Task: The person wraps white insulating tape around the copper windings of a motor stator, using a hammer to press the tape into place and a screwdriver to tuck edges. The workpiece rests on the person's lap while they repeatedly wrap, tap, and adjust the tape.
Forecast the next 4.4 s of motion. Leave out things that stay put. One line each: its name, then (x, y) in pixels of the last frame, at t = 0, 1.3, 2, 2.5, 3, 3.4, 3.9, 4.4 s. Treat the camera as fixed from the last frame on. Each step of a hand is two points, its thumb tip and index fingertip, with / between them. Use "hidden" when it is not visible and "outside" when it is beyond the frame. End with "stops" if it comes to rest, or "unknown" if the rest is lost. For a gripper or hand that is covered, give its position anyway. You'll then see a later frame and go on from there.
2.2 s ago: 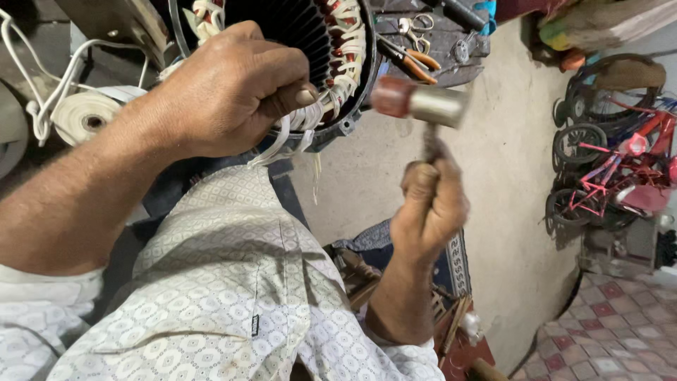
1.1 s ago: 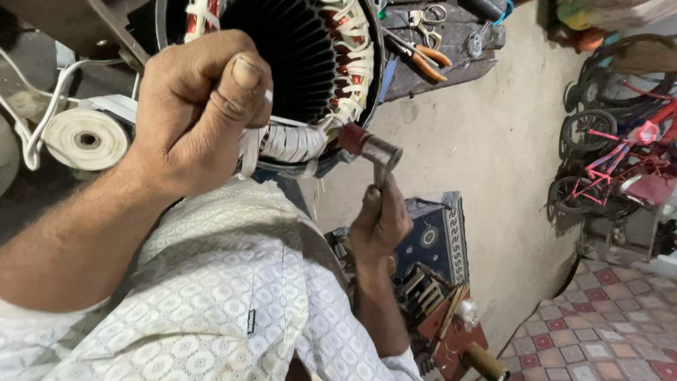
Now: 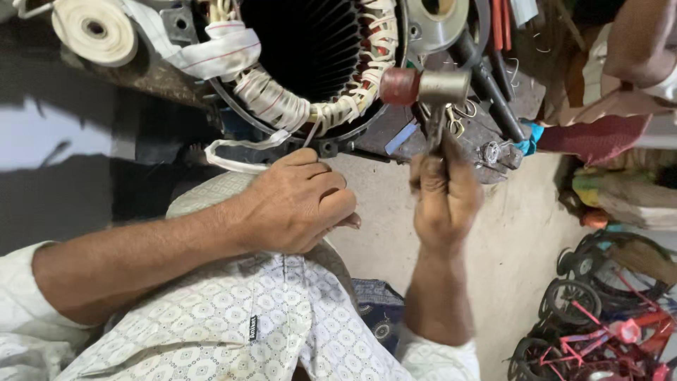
small mallet with red tip: (437, 109) (369, 111) (438, 149) (423, 128) (412, 114) stops
strip of white binding tape: (249, 159) (303, 215) (304, 185) (325, 152) (404, 234) (327, 212) (332, 226) (351, 222)
left hand: (355, 224)/(333, 210) (294, 284)/(287, 261) (316, 265)/(305, 237) (352, 268)/(326, 250) (431, 326)/(409, 292) (253, 61)/(240, 60) (241, 79)/(215, 56) (260, 54)/(229, 43)
right hand: (435, 170)/(442, 138) (407, 142)/(402, 101) (452, 171)/(469, 154) (412, 123)/(419, 116) (334, 152)/(342, 127) (343, 146)/(339, 130) (347, 154)/(336, 130) (391, 151)/(358, 99)

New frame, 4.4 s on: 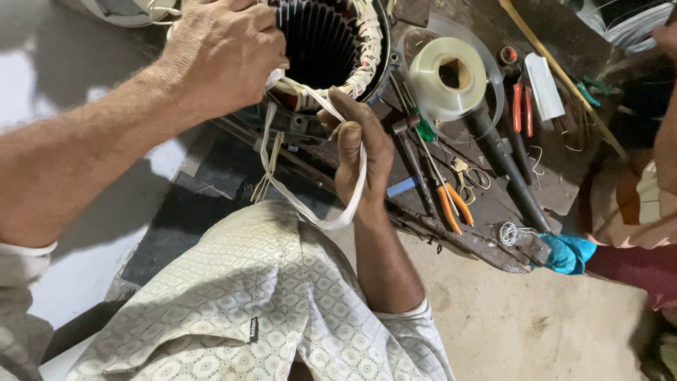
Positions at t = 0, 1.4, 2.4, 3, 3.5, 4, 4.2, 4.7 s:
strip of white binding tape: (317, 219) (218, 69) (244, 96) (233, 95) (227, 96) (227, 93) (203, 104) (305, 139)
left hand: (281, 63)/(262, 52) (180, 44)/outside (287, 29)/(307, 30) (316, 20)/(319, 23) unknown
right hand: (347, 129)/(336, 93) (310, 88)/(312, 75) (318, 103)/(318, 79) (322, 122)/(306, 92) (315, 94)/(311, 81) (347, 99)/(345, 84) (350, 117)/(363, 93) (337, 164)/(333, 151)

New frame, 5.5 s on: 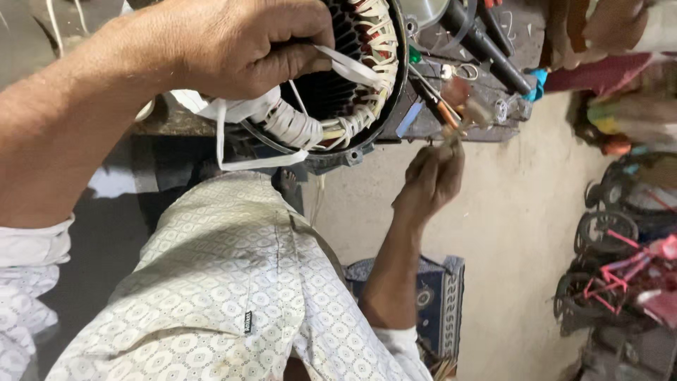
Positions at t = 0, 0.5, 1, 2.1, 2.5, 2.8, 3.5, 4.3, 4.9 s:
small mallet with red tip: (461, 127) (373, 180) (403, 157) (390, 134) stops
green-handled screwdriver: hidden hidden hidden (460, 65) (436, 157) (407, 139) (387, 130) (357, 129) (377, 143)
strip of white binding tape: (222, 132) (223, 140) (222, 134) (226, 145) (227, 148) (225, 142) (221, 139) (213, 133) (228, 146)
left hand: (327, 68)/(324, 53) (317, 31)/(293, 42) (319, 45)/(294, 43) unknown
right hand: (434, 145)/(438, 130) (373, 223)/(383, 199) (388, 185)/(403, 172) (497, 65)/(522, 47) (547, 157)/(562, 131) (527, 136)/(511, 110) (502, 131)/(498, 106) (412, 141)/(405, 117) (462, 149)/(458, 125)

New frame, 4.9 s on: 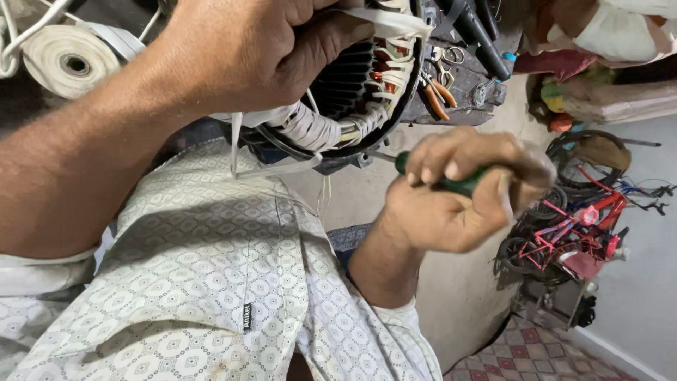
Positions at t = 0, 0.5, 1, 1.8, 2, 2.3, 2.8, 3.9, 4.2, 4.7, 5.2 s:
small mallet with red tip: (398, 132) (398, 132) (398, 132) (398, 132) (398, 132) (398, 132) (410, 144) (403, 175) (477, 147) (398, 168) (418, 86)
green-handled screwdriver: (417, 167) (394, 161) (415, 164) (397, 165) (491, 163) hidden hidden hidden hidden hidden hidden
strip of white binding tape: (235, 148) (237, 150) (235, 149) (236, 148) (236, 142) (230, 143) (235, 148) (243, 138) (352, 162) (286, 203) (301, 240)
left hand: (357, 33)/(348, 20) (358, 30)/(350, 24) (360, 31)/(341, 30) (347, 25)/(331, 25) (340, 14)/(333, 14) (323, 6)/(296, 13) (329, 4)/(306, 15) outside/(357, 4) (418, 236)/(413, 232) (348, 263)/(349, 253) (348, 289)/(347, 278)
right hand: (489, 170)/(490, 148) (472, 175)/(468, 151) (499, 191)/(504, 169) (475, 209)/(495, 190) (553, 156)/(580, 137) (398, 31)/(394, 16) (404, 60)/(395, 48) (402, 192)/(398, 180) (462, 175)/(447, 169) (419, 186)/(421, 177) (438, 129)/(440, 104)

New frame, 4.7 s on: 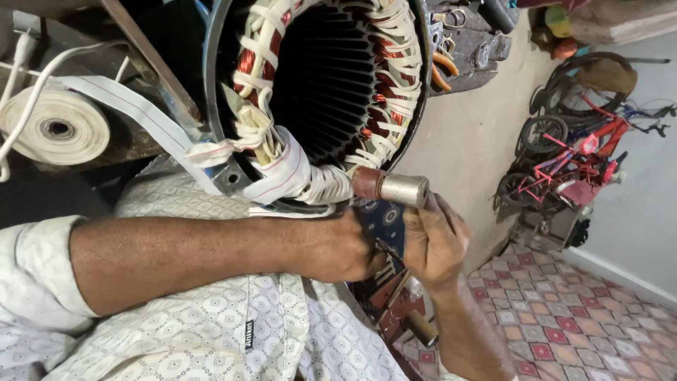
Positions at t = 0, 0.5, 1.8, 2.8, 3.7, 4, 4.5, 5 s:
small mallet with red tip: (410, 201) (433, 136) hidden hidden (451, 167) stops
strip of white binding tape: (296, 214) (314, 242) (272, 194) (287, 184) (440, 299) (398, 257) (370, 236) (371, 236)
left hand: (364, 264)/(364, 256) (366, 284)/(363, 273) (373, 233)/(363, 224) (375, 234)/(367, 230) (464, 368)/(466, 361) (387, 203)/(379, 183) (286, 147)/(279, 144) (297, 188)/(273, 173)
right hand: (431, 207)/(432, 195) (450, 163)/(451, 130) (412, 55)/(419, 39) (362, 163)/(346, 141) (412, 173)/(370, 145) (440, 141)/(379, 126) (432, 154)/(379, 132) (427, 158)/(376, 143)

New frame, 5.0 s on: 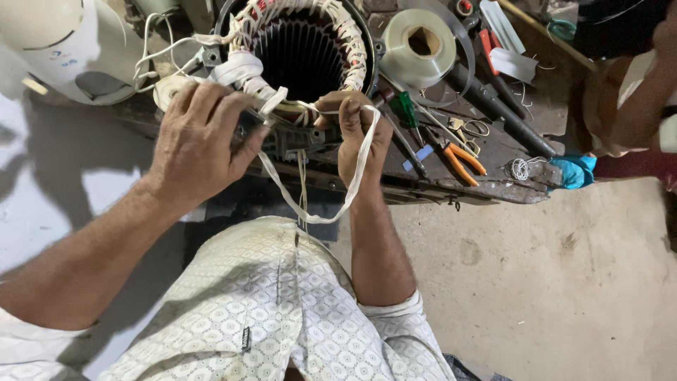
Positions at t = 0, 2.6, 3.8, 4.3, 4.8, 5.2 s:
strip of white binding tape: (323, 219) (272, 82) (274, 81) (321, 128) (264, 62) (299, 117)
right hand: (353, 102)/(327, 103) (353, 115)/(334, 113) (353, 113)/(335, 110) (364, 105)/(345, 98) (303, 99)/(298, 80) (320, 93)/(310, 78)

